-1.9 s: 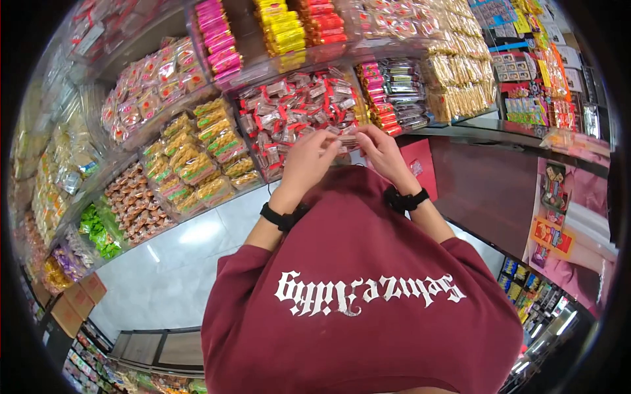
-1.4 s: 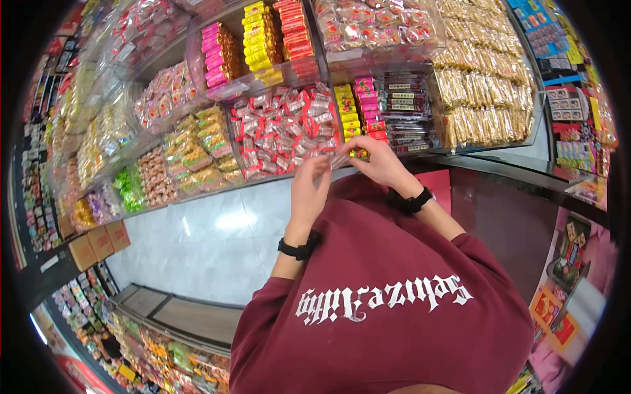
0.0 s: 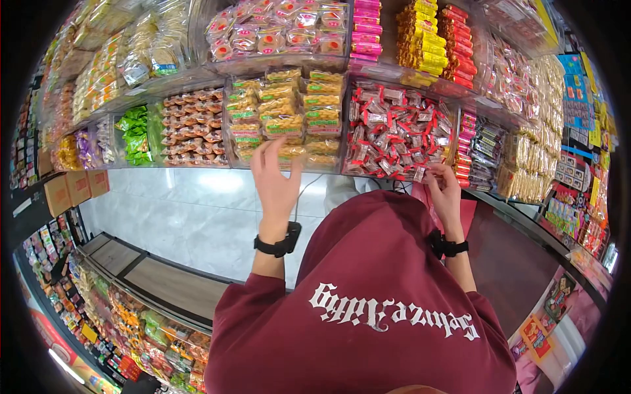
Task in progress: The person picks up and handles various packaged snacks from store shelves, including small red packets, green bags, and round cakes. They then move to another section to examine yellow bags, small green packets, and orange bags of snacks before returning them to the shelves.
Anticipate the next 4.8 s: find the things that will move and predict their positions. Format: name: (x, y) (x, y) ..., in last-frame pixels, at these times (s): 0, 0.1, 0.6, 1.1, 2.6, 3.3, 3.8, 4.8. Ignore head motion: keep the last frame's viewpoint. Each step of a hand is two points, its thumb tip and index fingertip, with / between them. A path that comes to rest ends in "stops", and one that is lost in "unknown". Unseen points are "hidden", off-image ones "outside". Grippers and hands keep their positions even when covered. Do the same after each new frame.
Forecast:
yellow pastry pack with green label: (289, 152) (290, 152) (311, 165) (404, 235) (283, 207) (296, 150) (301, 143) (291, 149)
left hand: (295, 158)/(289, 143) (287, 161)/(281, 142) (311, 172)/(292, 157) (397, 239)/(379, 222) (278, 231)/(279, 224) (283, 169)/(272, 145) (240, 162)/(243, 145) (226, 174)/(225, 164)
right hand: (431, 174)/(432, 165) (423, 175)/(423, 168) (432, 184)/(430, 178) (418, 235)/(412, 221) (286, 214)/(292, 185) (302, 162)/(310, 147) (304, 155)/(321, 137) (287, 179)/(284, 167)

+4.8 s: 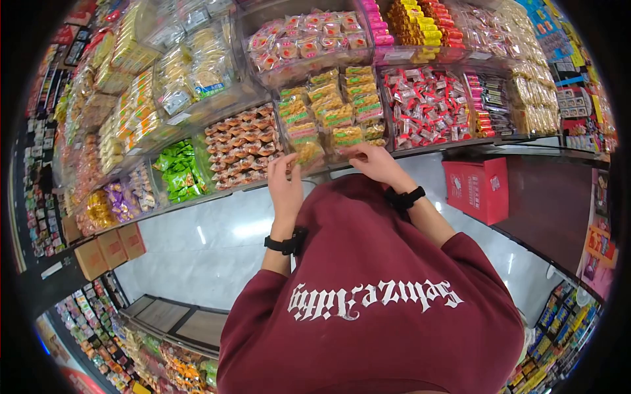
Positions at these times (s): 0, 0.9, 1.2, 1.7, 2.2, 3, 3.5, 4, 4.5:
yellow pastry pack with green label: (309, 155) (335, 175) (325, 169) (310, 149) (312, 152) stops
left hand: (297, 167)/(295, 156) (323, 181)/(333, 179) (310, 172)/(305, 166) (285, 158)/(284, 144) (283, 162)/(286, 153) (285, 230)/(284, 222) (263, 220)/(264, 213) (189, 193)/(188, 183) (194, 187)/(192, 178)
right hand: (353, 160)/(347, 152) (363, 172)/(358, 164) (344, 168)/(340, 161) (312, 156)/(316, 142) (308, 165)/(309, 158) (292, 227)/(289, 221) (270, 215)/(268, 207) (227, 215)/(230, 207) (230, 211)/(234, 204)

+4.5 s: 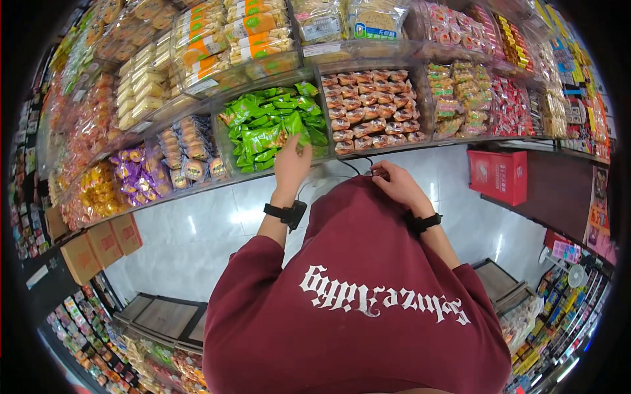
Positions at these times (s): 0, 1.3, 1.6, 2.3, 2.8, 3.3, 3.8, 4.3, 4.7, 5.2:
green snack bag: (296, 131) (352, 205) (301, 221) (270, 227) (277, 201) (312, 145) (314, 134) (310, 129) stops
green snack bag: (264, 138) (264, 138) (264, 138) (264, 138) (264, 138) (264, 138) (264, 138) (264, 138) (265, 146) (237, 142)
left hand: (308, 147)/(298, 135) (363, 216)/(352, 207) (299, 235)/(299, 226) (254, 243)/(255, 237) (253, 207)/(262, 208) (300, 153)/(298, 147) (308, 149)/(311, 145) (250, 150)/(236, 137) (248, 150)/(247, 135) (221, 138)/(236, 130)
right hand: (375, 178)/(374, 170) (370, 227)/(361, 197) (323, 243)/(316, 228) (275, 228)/(270, 218) (273, 181)/(276, 194) (328, 140)/(320, 132) (322, 131)/(316, 125) (273, 144)/(284, 129) (272, 158)/(281, 149) (238, 170)/(231, 166)

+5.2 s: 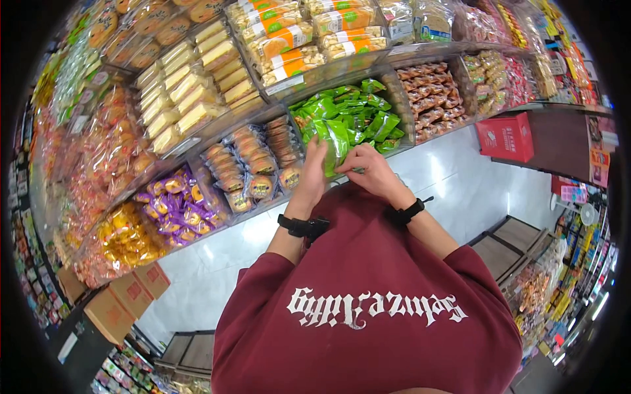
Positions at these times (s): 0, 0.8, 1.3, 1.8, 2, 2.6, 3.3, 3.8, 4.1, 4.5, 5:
green snack bag: (333, 145) (364, 162) (374, 157) (349, 138) (342, 143) stops
round cake in clear wrapper: (260, 186) (260, 186) (260, 186) (260, 186) (260, 186) (269, 188) (308, 199) (326, 189) (323, 188) (283, 188) (252, 191)
left hand: (323, 141)/(331, 132) (384, 174)/(367, 160) (389, 171)/(372, 161) (358, 182)/(352, 171) (310, 189)/(307, 180) (266, 195)/(259, 182) (300, 198)/(281, 190) (328, 199)/(313, 187) (327, 200)/(311, 191) (267, 200)/(265, 195) (240, 206)/(233, 194)
right hand: (347, 174)/(340, 170) (394, 180)/(392, 171) (400, 153)/(392, 152) (362, 149)/(360, 137) (346, 151)/(348, 136) (321, 179)/(319, 174) (327, 221)/(306, 184) (347, 203)/(325, 195) (339, 181)/(325, 190) (296, 186)/(288, 185) (262, 211)/(251, 196)

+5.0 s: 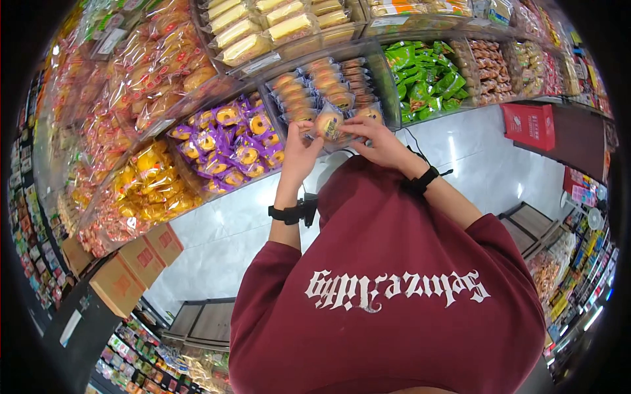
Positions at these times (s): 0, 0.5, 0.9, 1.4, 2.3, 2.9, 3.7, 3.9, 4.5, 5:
round cake in clear wrapper: (329, 125) (340, 117) stops
purple ring cake packet: hidden hidden hidden hidden (242, 156) (267, 158) (389, 170) (392, 173) (347, 182) (245, 167)
left hand: (320, 137)/(311, 124) (332, 127)/(326, 113) (334, 154)/(323, 144) (352, 186)/(338, 178) (243, 163)/(235, 147) (267, 172)/(255, 158) (372, 182)/(363, 163) (374, 189)/(372, 177) (339, 188)/(323, 181) (237, 174)/(224, 160)
right hand: (351, 143)/(340, 124) (365, 140)/(358, 131) (367, 146)/(361, 141) (370, 175)/(358, 172) (312, 168)/(304, 163) (296, 174)/(281, 155) (386, 180)/(375, 161) (390, 189)/(384, 162) (355, 184)/(350, 163) (269, 180)/(262, 156)

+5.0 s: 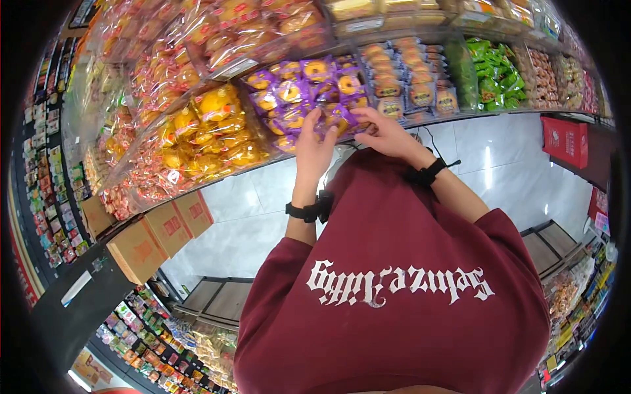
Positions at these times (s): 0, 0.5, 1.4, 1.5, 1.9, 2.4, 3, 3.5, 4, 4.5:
purple ring cake packet: (336, 120) (329, 123) (365, 127) (365, 127) (365, 127) hidden hidden hidden hidden hidden
purple ring cake packet: (294, 121) (288, 120) (339, 160) (340, 168) (344, 176) (292, 128) (298, 117) stops
purple ring cake packet: hidden hidden hidden hidden hidden hidden (280, 144) (283, 146) (306, 156) (314, 167)
left hand: (328, 125)/(314, 109) (283, 129)/(280, 112) (347, 174)/(331, 151) (345, 182)/(327, 162) (337, 186)/(332, 178) (291, 153)/(268, 125) (281, 171)/(269, 135) (278, 157)/(267, 130) (276, 159)/(290, 147) (304, 180)/(308, 171)
right hand: (359, 137)/(354, 113) (341, 131)/(339, 121) (356, 192)/(349, 169) (359, 199)/(351, 179) (356, 192)/(351, 170) (306, 141)/(308, 126) (288, 148)/(285, 136) (289, 136)/(293, 127) (313, 150)/(309, 158) (322, 169)/(318, 156)

